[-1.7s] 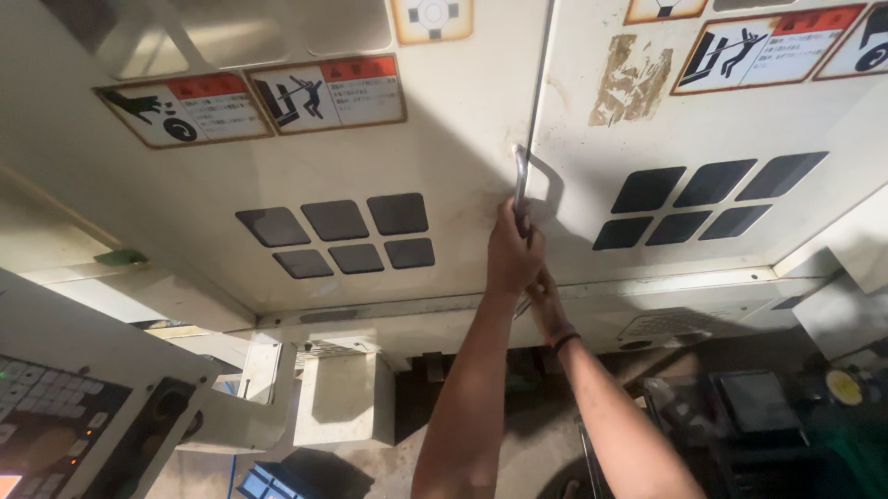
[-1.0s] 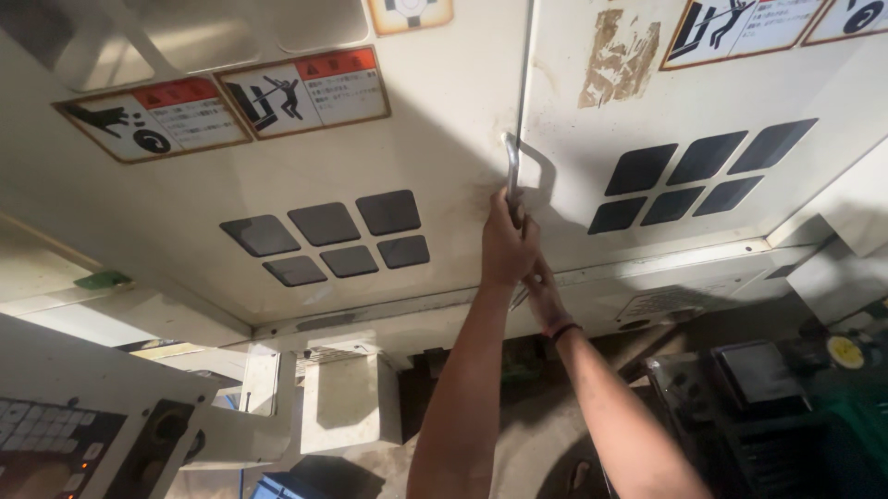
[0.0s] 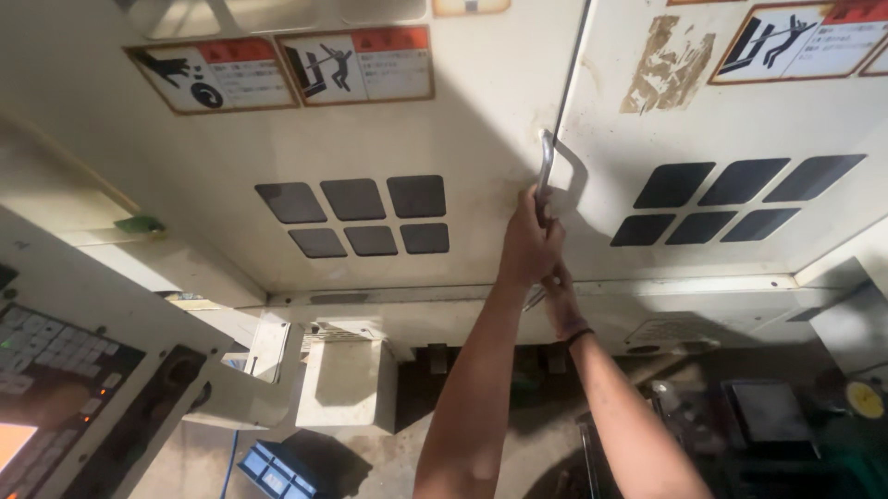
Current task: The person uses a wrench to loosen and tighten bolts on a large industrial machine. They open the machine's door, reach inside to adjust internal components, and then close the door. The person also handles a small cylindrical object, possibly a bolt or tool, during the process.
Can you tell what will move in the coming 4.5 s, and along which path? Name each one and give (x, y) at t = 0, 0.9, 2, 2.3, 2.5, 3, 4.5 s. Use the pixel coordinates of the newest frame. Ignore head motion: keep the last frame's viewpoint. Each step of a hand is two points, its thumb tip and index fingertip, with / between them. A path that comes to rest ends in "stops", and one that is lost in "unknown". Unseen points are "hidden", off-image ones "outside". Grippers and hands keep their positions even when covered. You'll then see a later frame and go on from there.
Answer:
cream sliding machine door with tape residue: (716, 133) (720, 128) (742, 124) stops
thin steel T-handle wrench: (537, 297) (541, 297) (558, 293) stops
right hand: (542, 273)/(548, 253) (543, 268)/(537, 252) (564, 259)/(558, 246) stops

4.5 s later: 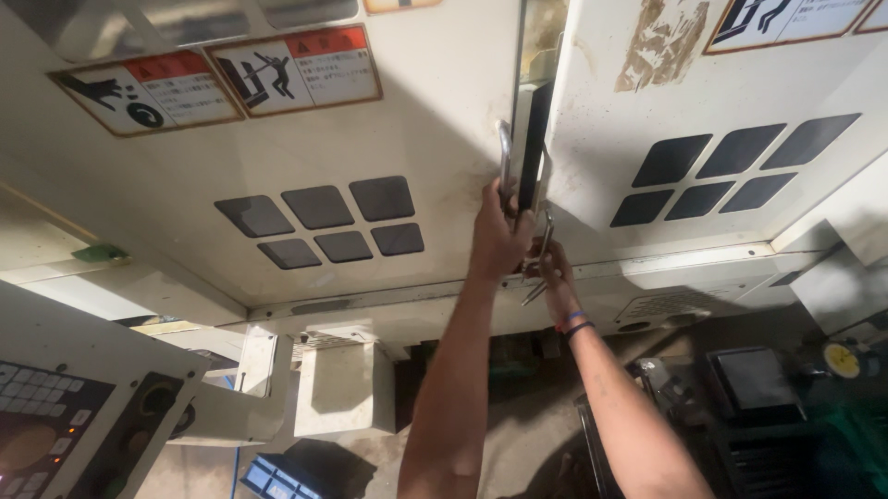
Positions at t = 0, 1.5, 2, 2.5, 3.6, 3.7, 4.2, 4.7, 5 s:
cream sliding machine door with steel handle: (329, 155) (73, 206) (32, 191) (14, 135) (50, 134) (51, 136) (67, 134) (162, 145) (150, 138)
thin steel T-handle wrench: (536, 288) (650, 288) (396, 296) (338, 158) (376, 173) (373, 172) (358, 182) (366, 170) (342, 157)
small cylindrical metal part: hidden (198, 270) (179, 261) (180, 261) (177, 245) (177, 247) hidden hidden hidden
left hand: (527, 212)/(506, 177) (211, 257)/(190, 255) (194, 240)/(175, 250) (207, 241)/(188, 244) (208, 228)/(176, 217) (206, 229)/(166, 213) (219, 235)/(205, 233) (240, 237)/(226, 249) (229, 220)/(206, 225)
right hand: (546, 254)/(534, 240) (716, 290)/(680, 277) (390, 276)/(396, 292) (349, 166)/(342, 169) (393, 154)/(377, 157) (390, 154)/(373, 156) (364, 154)/(347, 156) (352, 161)/(354, 157) (327, 159)/(334, 147)

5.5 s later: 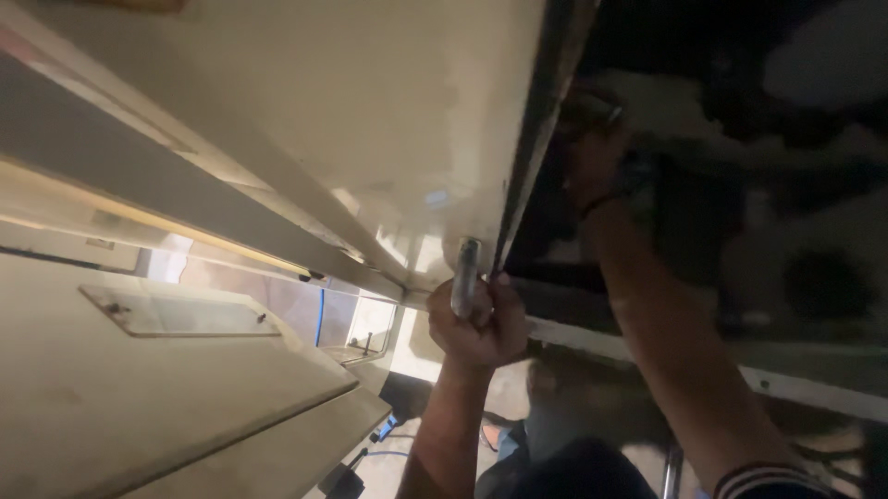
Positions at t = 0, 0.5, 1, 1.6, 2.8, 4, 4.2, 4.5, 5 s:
cream sliding machine door with steel handle: (402, 125) (299, 169) (333, 254) (523, 265) hidden hidden hidden hidden hidden
thin steel T-handle wrench: (605, 111) (606, 149) outside outside hidden outside outside outside outside
small cylindrical metal part: hidden (419, 293) (384, 292) (611, 344) hidden outside outside outside (876, 322)
left hand: (499, 280)/(473, 291) (426, 268)/(412, 283) (407, 271)/(393, 283) (658, 355)/(607, 320) outside outside outside outside outside
right hand: (599, 109)/(584, 100) (586, 153)/(591, 143) outside outside outside outside outside outside outside

